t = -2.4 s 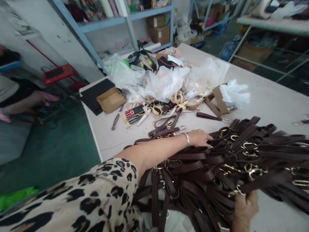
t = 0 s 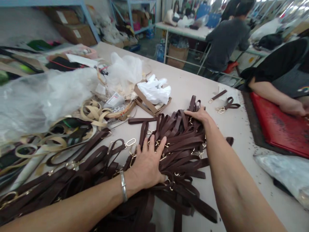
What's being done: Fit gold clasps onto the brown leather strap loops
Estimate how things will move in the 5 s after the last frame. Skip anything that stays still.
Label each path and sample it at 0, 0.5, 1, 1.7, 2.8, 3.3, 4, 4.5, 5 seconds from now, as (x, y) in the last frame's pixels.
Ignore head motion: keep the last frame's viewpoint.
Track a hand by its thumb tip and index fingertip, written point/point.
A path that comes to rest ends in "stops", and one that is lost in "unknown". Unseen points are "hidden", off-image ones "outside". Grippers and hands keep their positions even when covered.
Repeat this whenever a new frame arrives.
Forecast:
large pile of brown leather straps: (92, 193) (92, 193) (92, 193) (92, 193) (92, 193) (92, 193) (92, 193) (92, 193) outside
thick bundle of brown leather straps: (234, 144) (261, 151) outside (212, 204) (216, 170) (143, 214) outside outside hidden
left hand: (163, 178)/(164, 137) (161, 164)/(160, 133) (161, 163)/(161, 133) (167, 160)/(159, 129) (217, 165)/(215, 152) unknown

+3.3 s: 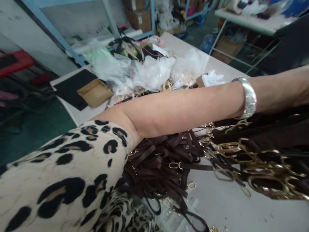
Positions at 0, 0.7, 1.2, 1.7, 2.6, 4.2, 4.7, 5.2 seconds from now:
large pile of brown leather straps: (162, 161) (162, 161) (162, 161) (148, 144) (152, 138) stops
thick bundle of brown leather straps: (209, 138) (148, 137) (143, 133) hidden hidden hidden hidden hidden
few brown straps with gold clasps: hidden hidden hidden (114, 192) (114, 192) hidden hidden (114, 163)
handful of brown straps with gold clasps: hidden (197, 175) (197, 175) (197, 175) (197, 175) (244, 157) (253, 164) (264, 199)

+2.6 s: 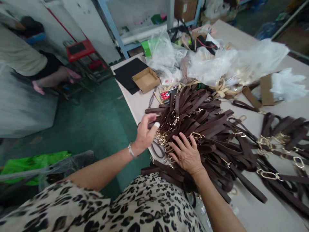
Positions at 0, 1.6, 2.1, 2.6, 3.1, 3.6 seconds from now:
large pile of brown leather straps: (198, 132) (196, 134) (196, 134) (196, 134) (196, 126) (222, 114)
few brown straps with gold clasps: (162, 172) hidden hidden (189, 146) hidden hidden
handful of brown straps with gold clasps: (285, 187) outside outside outside hidden hidden
right hand: (170, 155)/(169, 145) (288, 177)/(299, 174) outside outside (238, 181)/(227, 161) outside

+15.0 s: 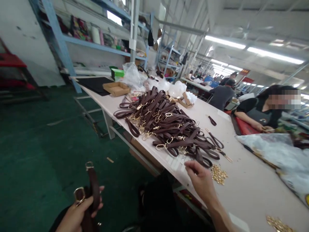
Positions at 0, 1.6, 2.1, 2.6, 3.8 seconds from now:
pair of brown straps with gold clasps: (90, 193) (166, 154) (171, 156) (172, 152) (173, 157)
left hand: (106, 192)/(106, 188) (175, 146)/(172, 144) (178, 149)/(176, 147) (179, 149)/(175, 148) (185, 146)/(179, 151)

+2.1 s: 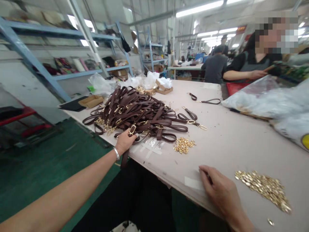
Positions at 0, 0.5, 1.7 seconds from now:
pair of brown straps with gold clasps: (128, 142) (130, 138) (119, 142)
left hand: (136, 133)/(135, 132) (136, 133)/(134, 133) (129, 128)/(130, 135)

